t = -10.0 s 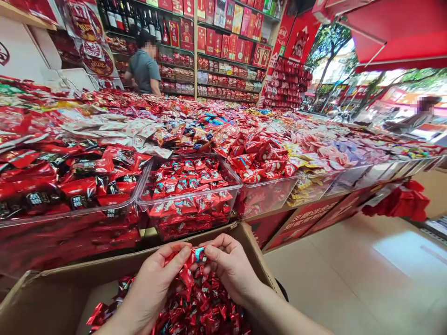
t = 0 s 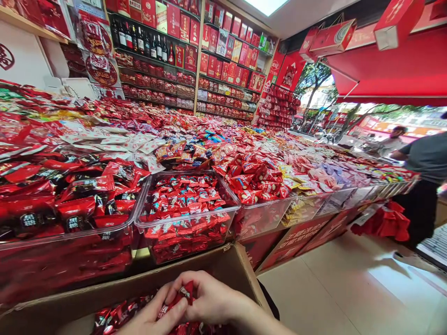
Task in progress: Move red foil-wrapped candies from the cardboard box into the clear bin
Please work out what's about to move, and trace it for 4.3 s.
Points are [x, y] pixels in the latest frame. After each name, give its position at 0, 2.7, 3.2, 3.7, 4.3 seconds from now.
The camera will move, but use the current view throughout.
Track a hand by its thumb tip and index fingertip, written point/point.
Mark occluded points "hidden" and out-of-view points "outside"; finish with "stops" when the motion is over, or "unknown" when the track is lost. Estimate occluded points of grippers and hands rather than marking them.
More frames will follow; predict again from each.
handful of red foil-wrapped candies: [168, 307] hidden hidden [148, 297] [159, 288]
red foil-wrapped candy: hidden hidden hidden [173, 295] [188, 269]
right hand: [170, 317]/[166, 304] [181, 183]/[174, 183] [180, 176]/[176, 172] [179, 290]/[168, 273] [197, 268]/[193, 270]

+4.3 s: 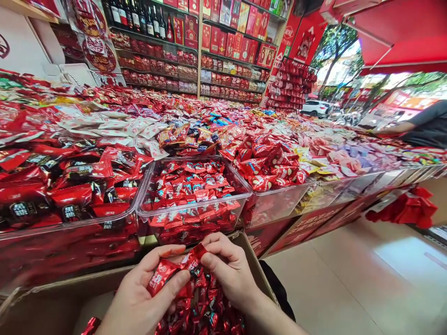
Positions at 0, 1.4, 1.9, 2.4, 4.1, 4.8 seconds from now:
handful of red foil-wrapped candies: [165, 276] hidden hidden hidden hidden [175, 275]
right hand: [205, 256]/[201, 258] [180, 151]/[182, 154] [173, 148]/[176, 158] [159, 303]/[169, 275] [171, 197]/[174, 195] [186, 266]/[191, 263]

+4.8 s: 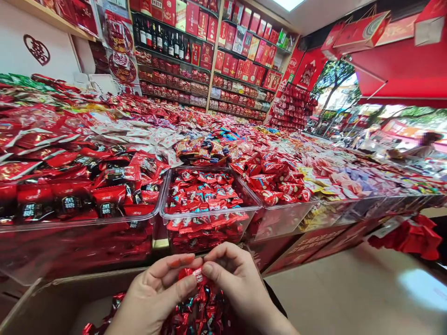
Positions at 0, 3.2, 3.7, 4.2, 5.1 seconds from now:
handful of red foil-wrapped candies: hidden hidden hidden [207, 302] [211, 320]

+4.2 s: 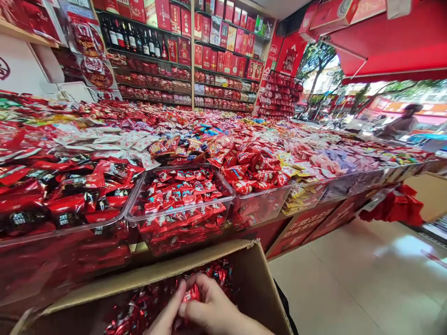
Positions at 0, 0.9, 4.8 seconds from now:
handful of red foil-wrapped candies: [191, 295] [192, 312] hidden
left hand: [192, 281]/[205, 290] [188, 299]/[190, 288] unknown
right hand: [181, 307]/[182, 292] [195, 300]/[193, 293] [156, 174]/[157, 172]

